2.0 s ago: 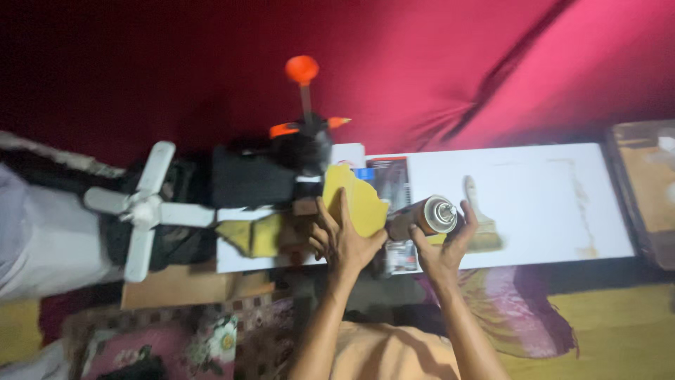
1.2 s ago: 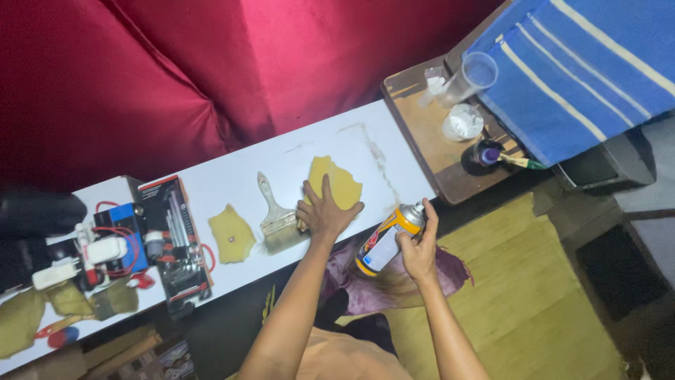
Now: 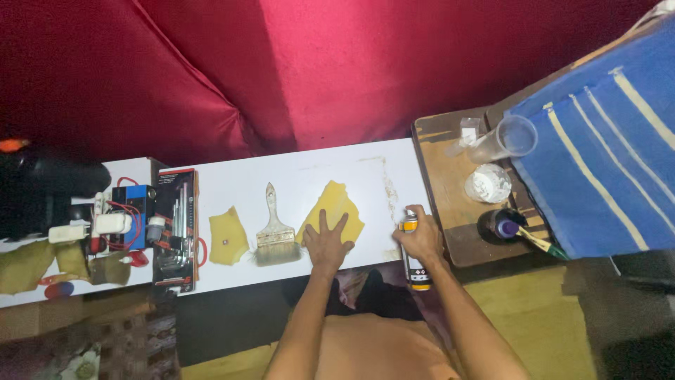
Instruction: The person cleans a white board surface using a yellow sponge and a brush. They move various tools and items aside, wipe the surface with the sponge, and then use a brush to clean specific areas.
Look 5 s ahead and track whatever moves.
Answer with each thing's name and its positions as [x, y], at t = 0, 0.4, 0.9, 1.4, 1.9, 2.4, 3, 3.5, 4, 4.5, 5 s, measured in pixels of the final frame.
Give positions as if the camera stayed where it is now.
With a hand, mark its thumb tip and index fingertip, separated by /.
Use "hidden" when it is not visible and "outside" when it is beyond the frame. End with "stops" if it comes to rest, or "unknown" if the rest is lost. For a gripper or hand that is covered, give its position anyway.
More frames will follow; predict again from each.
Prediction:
large yellow sponge: [333, 214] [338, 214] [331, 217] [325, 227] [342, 220] [310, 195] [215, 200] [268, 233] [379, 230] [391, 219] [390, 238]
aerosol spray can: [416, 253] [406, 226] [401, 192] [342, 183] [417, 250] [369, 211] [281, 179] [288, 182] stops
left hand: [352, 246]/[346, 215] [363, 242]/[352, 213] [362, 250]/[340, 218] [354, 258]/[333, 225] [366, 257]/[348, 217] [334, 228]/[313, 191] [253, 226]/[218, 195] [300, 259]/[271, 226] [363, 247]/[348, 224] [348, 226]/[340, 202] [349, 227]/[341, 202]
right hand: [396, 234]/[409, 207] [389, 211]/[396, 184] [382, 180]/[386, 154] [323, 176]/[316, 150] [396, 230]/[405, 206] [356, 206]/[388, 179] [273, 191]/[281, 159] [327, 213]/[335, 198] [391, 221]/[404, 202] [375, 214]/[385, 192] [381, 232]/[382, 213]

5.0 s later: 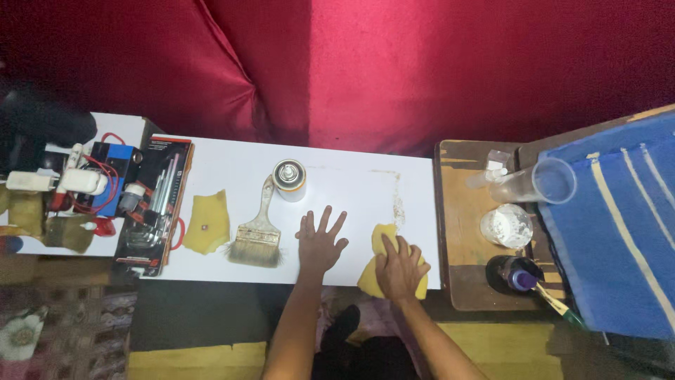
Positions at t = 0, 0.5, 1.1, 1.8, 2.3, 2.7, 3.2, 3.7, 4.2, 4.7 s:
large yellow sponge: [390, 264] [385, 220] [398, 197] [345, 168] [380, 180] [397, 237] [404, 214] [409, 203] [412, 216] [399, 192]
left hand: [347, 240]/[344, 212] [347, 240]/[346, 213] [350, 242]/[348, 213] [349, 241]/[348, 212] [354, 240]/[351, 212] [356, 249]/[350, 209] [353, 255]/[348, 214] [354, 254]/[349, 212] [350, 260]/[344, 214] [340, 276]/[339, 221]
right hand: [381, 254]/[386, 233] [378, 215]/[378, 196] [390, 182]/[400, 167] [329, 177]/[316, 162] [364, 180]/[361, 160] [379, 235]/[390, 209] [390, 210]/[400, 187] [393, 197]/[407, 175] [403, 200]/[425, 189] [380, 184]/[392, 162]

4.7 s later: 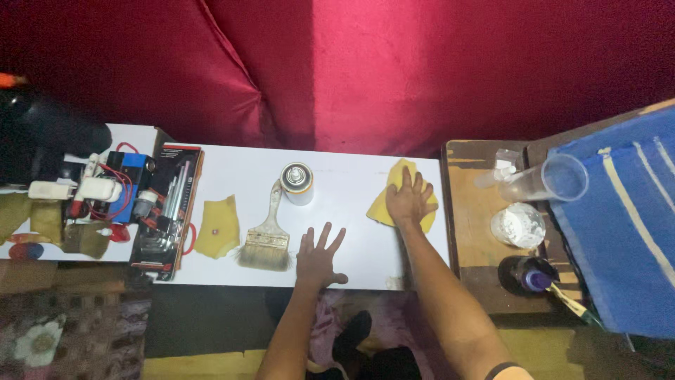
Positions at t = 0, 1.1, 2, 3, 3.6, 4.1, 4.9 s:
large yellow sponge: [403, 197] [402, 225] [399, 266] [399, 256] [389, 255] [384, 258] [384, 258]
yellow sponge piece with dark dot: [217, 228] [217, 228] [217, 228] [217, 228] [217, 228] [211, 218] [259, 235]
left hand: [346, 283]/[343, 229] [345, 285]/[343, 230] [342, 280]/[339, 226] [341, 281]/[338, 227] [320, 257]/[317, 244] [209, 239]/[206, 225] [237, 242]/[233, 229]
right hand: [383, 190]/[395, 167] [388, 220]/[402, 197] [384, 257]/[405, 235] [375, 257]/[385, 226] [371, 247]/[386, 216] [233, 248]/[246, 228] [269, 253]/[277, 246]

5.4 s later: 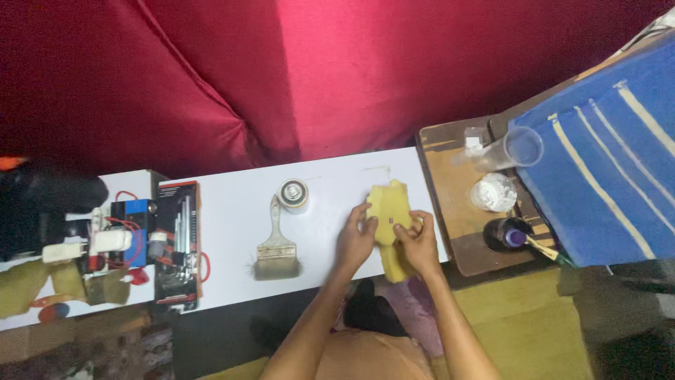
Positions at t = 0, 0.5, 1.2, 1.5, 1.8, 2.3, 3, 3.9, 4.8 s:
large yellow sponge: [398, 262] [407, 242] [403, 238] [404, 238] [412, 239] stops
yellow sponge piece with dark dot: [389, 211] [392, 182] [391, 188] [394, 186] [404, 177] stops
squarish dirty yellow sponge piece: [21, 288] [21, 288] [21, 288] [21, 288] [21, 288] [21, 288] [21, 288] [21, 288] [96, 283]
small dirty yellow sponge scrap: [67, 281] [67, 281] [67, 281] [67, 281] [67, 281] [67, 281] [67, 281] [67, 281] [54, 322]
left hand: [375, 220]/[367, 205] [399, 244]/[370, 220] [393, 238]/[370, 216] [392, 233]/[367, 213] [357, 221]/[353, 221] [220, 263]/[220, 258] [42, 315]/[42, 312] outside outside
right hand: [398, 227]/[410, 214] [402, 186]/[412, 171] [405, 192]/[409, 175] [409, 190]/[415, 175] [398, 185]/[400, 178] [263, 253]/[265, 246] [85, 305]/[101, 289] [53, 285]/[69, 270] [27, 309]/[46, 309]

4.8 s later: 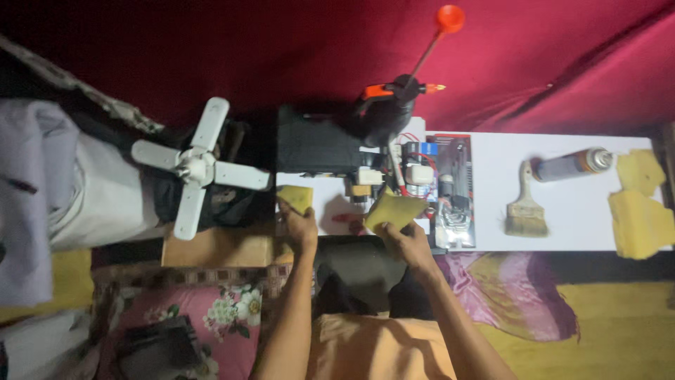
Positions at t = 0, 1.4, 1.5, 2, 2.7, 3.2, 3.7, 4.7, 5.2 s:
aerosol spray can: [571, 165] [571, 165] [571, 165] [571, 165] [571, 165] [571, 165] [571, 165] [600, 165] [583, 160]
triangular yellow sponge piece: [296, 198] [656, 224] [669, 229] [656, 189] [652, 141] [651, 146] [671, 141] stops
squarish dirty yellow sponge piece: [393, 212] [671, 251] outside outside outside outside outside [627, 158] [599, 150]
small dirty yellow sponge scrap: [389, 239] [659, 284] [674, 287] outside outside outside outside [603, 188] [572, 178]
left hand: [311, 206]/[275, 195] [664, 241]/[638, 215] outside/[648, 215] [656, 199]/[637, 179] [647, 148]/[635, 135] [640, 150]/[629, 137] outside/[673, 172] [661, 170]/[628, 149] [651, 162]/[620, 143]
right hand: [388, 224]/[386, 226] outside outside outside outside outside outside [629, 167]/[610, 176] [599, 157]/[586, 170]

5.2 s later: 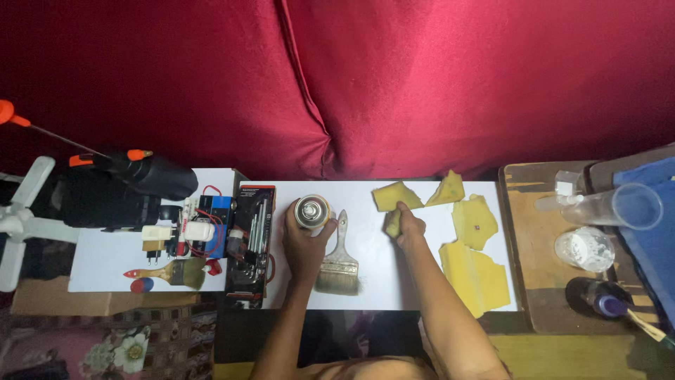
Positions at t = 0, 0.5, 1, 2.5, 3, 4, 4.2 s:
aerosol spray can: [311, 214] [297, 214] [298, 208] [305, 216] stops
small dirty yellow sponge scrap: [392, 224] [390, 222] [388, 220] [363, 257] [385, 248] [386, 230] [342, 244]
left hand: [334, 220]/[306, 200] [319, 221]/[292, 201] [318, 218]/[291, 197] [320, 235]/[280, 207] [321, 290]/[318, 254] [316, 293]/[313, 259] [313, 294]/[312, 259]
right hand: [400, 203]/[404, 215] [405, 203]/[406, 211] [398, 200]/[398, 209] [379, 261]/[379, 252] [390, 253]/[391, 242] [389, 233]/[387, 225] [357, 244]/[352, 234]

